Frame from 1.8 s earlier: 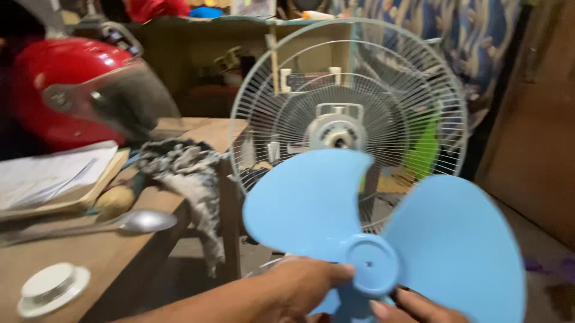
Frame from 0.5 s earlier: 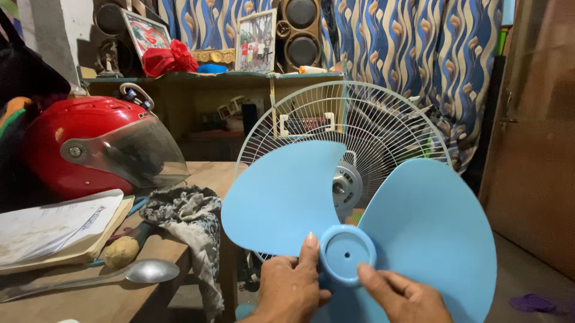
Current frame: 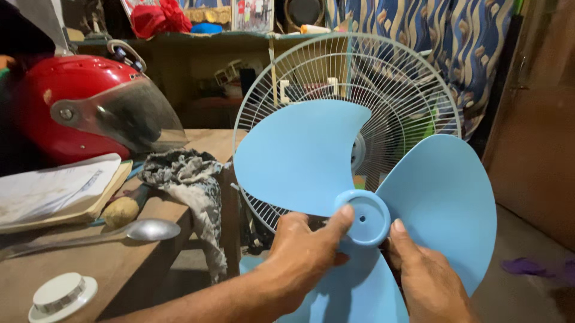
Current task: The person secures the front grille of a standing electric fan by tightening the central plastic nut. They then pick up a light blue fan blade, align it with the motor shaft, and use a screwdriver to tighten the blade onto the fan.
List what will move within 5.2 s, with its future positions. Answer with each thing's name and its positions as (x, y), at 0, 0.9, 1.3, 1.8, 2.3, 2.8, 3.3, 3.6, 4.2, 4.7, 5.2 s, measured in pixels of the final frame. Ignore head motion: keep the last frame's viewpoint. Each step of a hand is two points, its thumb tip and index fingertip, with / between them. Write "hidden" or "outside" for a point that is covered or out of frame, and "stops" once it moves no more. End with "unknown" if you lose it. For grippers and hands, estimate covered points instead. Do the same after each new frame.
light blue fan blade: (362, 219) (342, 213) (334, 198) (327, 194) (329, 195) (335, 200) (355, 226) (361, 242) (358, 254) (359, 257) (354, 256)
left hand: (344, 207)/(347, 223) (330, 200)/(323, 226) (317, 187)/(313, 220) (311, 182)/(307, 219) (313, 184)/(306, 217) (321, 186)/(317, 215) (347, 210)/(335, 249) (356, 225)/(339, 255) (357, 233)/(343, 257) (357, 238)/(343, 256) (354, 234)/(343, 250)
right hand: (399, 219)/(377, 238) (403, 247)/(417, 244) (364, 275)/(382, 261) (400, 261)/(400, 264) (417, 243)/(402, 268) (410, 246)/(409, 241) (401, 159)/(435, 116) (370, 172)/(411, 136) (437, 170)/(441, 170) (408, 195)/(430, 177) (409, 203)/(420, 184)

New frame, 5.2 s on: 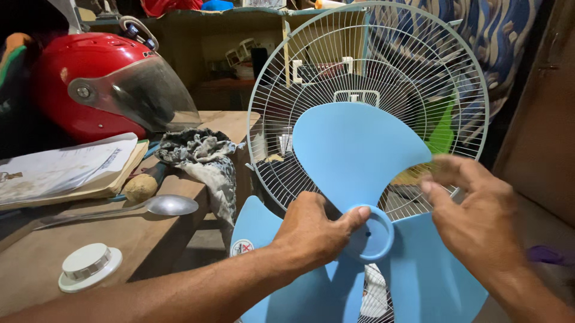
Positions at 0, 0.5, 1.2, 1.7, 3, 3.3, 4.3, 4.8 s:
light blue fan blade: (367, 234) (370, 211) (386, 232) (376, 230) (364, 240) (407, 233) (427, 247) (431, 247)
left hand: (368, 212)/(356, 228) (333, 180)/(337, 222) (350, 183)/(350, 240) (342, 181)/(340, 235) (327, 170)/(331, 230) (339, 163)/(337, 197) (328, 175)/(315, 194) (302, 165)/(310, 191)
right hand: (426, 183)/(438, 164) (359, 241)/(398, 189) (420, 148)/(436, 188) (443, 150)/(455, 181) (344, 274)/(368, 199) (388, 254)/(426, 207) (405, 270)/(449, 230) (410, 268)/(453, 229)

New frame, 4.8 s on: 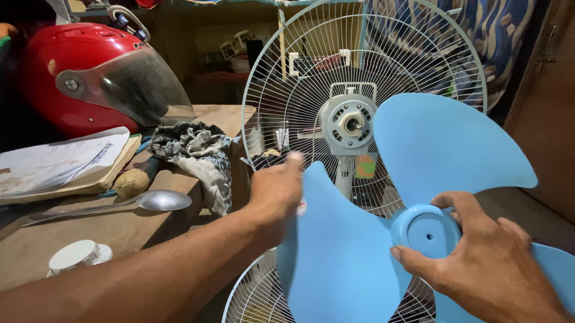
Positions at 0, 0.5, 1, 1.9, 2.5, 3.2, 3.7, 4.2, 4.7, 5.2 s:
light blue fan blade: (428, 237) (427, 242) (429, 241) (390, 242) (375, 238) (359, 193) (356, 183) (376, 193) (368, 198) (361, 184)
left hand: (299, 156)/(307, 182) (313, 159)/(311, 182) (324, 170)/(314, 180) (359, 280)/(384, 194) (364, 275)/(383, 188) (359, 188)/(342, 142) (338, 164)/(317, 146) (365, 218)/(358, 169) (369, 209)/(336, 182) (351, 188)/(325, 181)
right hand: (407, 258)/(449, 219) (406, 274)/(415, 233) (406, 269)/(432, 225) (381, 264)/(404, 210) (374, 243)/(387, 206) (392, 217)/(402, 211) (356, 241)/(374, 224) (404, 242)/(411, 242) (420, 224)/(418, 216) (415, 180)/(414, 148)

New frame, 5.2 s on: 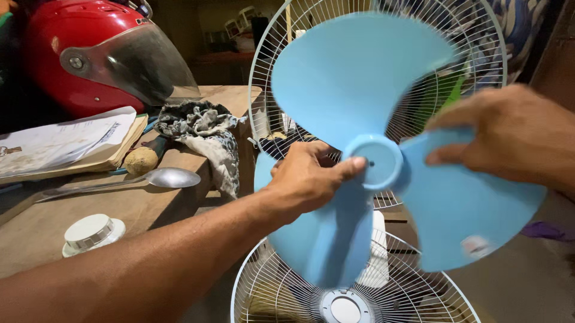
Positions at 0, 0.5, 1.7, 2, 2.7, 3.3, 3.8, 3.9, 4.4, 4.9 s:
light blue fan blade: (371, 163) (343, 129) (319, 130) (353, 137) (358, 139) (368, 176) (384, 192) (388, 189) (411, 188) (381, 138)
left hand: (362, 167)/(334, 161) (322, 135)/(325, 161) (299, 154)/(352, 191) (330, 127)/(370, 170) (362, 148)/(350, 175) (357, 192)/(339, 185) (368, 203)/(352, 203) (375, 202)/(363, 197) (398, 202)/(404, 151) (365, 140)/(349, 152)
right hand: (429, 160)/(429, 127) outside/(542, 120) (447, 153)/(410, 181) (450, 166)/(411, 196) (503, 203)/(467, 212) (548, 185)/(532, 196) (518, 183)/(548, 186) (512, 174)/(526, 171) (420, 209)/(439, 166) (396, 210)/(415, 172)

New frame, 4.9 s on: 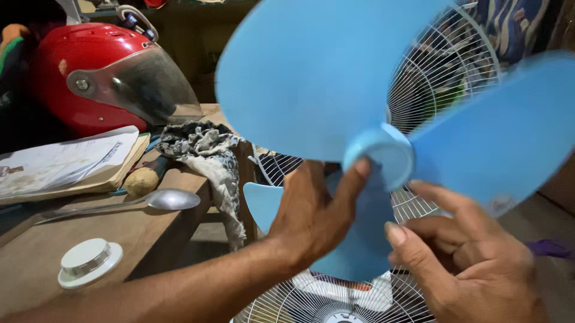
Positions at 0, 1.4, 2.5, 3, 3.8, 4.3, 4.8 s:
light blue fan blade: (380, 160) (342, 163) (347, 208) (334, 209) (325, 197) (331, 202) (338, 214)
screwdriver with yellow and teal handle: (149, 174) (149, 174) hidden hidden (500, 168) (470, 203) (472, 209)
left hand: (364, 163)/(349, 172) (322, 142)/(325, 185) (367, 216)/(356, 225) (357, 206)/(345, 210) (323, 212)/(309, 207) (330, 213)/(311, 211) (334, 226)/(307, 219)
right hand: (398, 232)/(416, 192) (392, 223)/(396, 213) (115, 172)/(143, 149) (157, 129)/(159, 139) (528, 157)/(539, 150) (497, 210)/(505, 182) (496, 222)/(502, 177)

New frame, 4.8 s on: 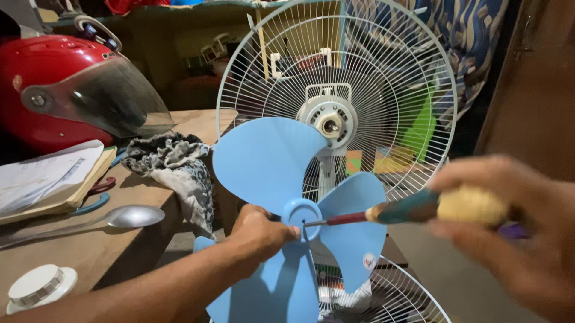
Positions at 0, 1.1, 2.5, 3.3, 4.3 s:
light blue fan blade: (303, 221) (296, 215) (288, 205) (286, 211) (280, 209)
screwdriver with yellow and teal handle: (413, 209) (406, 237) (417, 220) (394, 193) (373, 198)
left hand: (299, 233)/(274, 228) (293, 225)/(276, 235) (293, 221)/(276, 223) (295, 217)/(268, 227) (286, 213)/(268, 217)
right hand: (436, 219)/(438, 177) (412, 246)/(422, 221) (439, 225)/(459, 189) (423, 200)/(433, 158) (375, 203)/(399, 132)

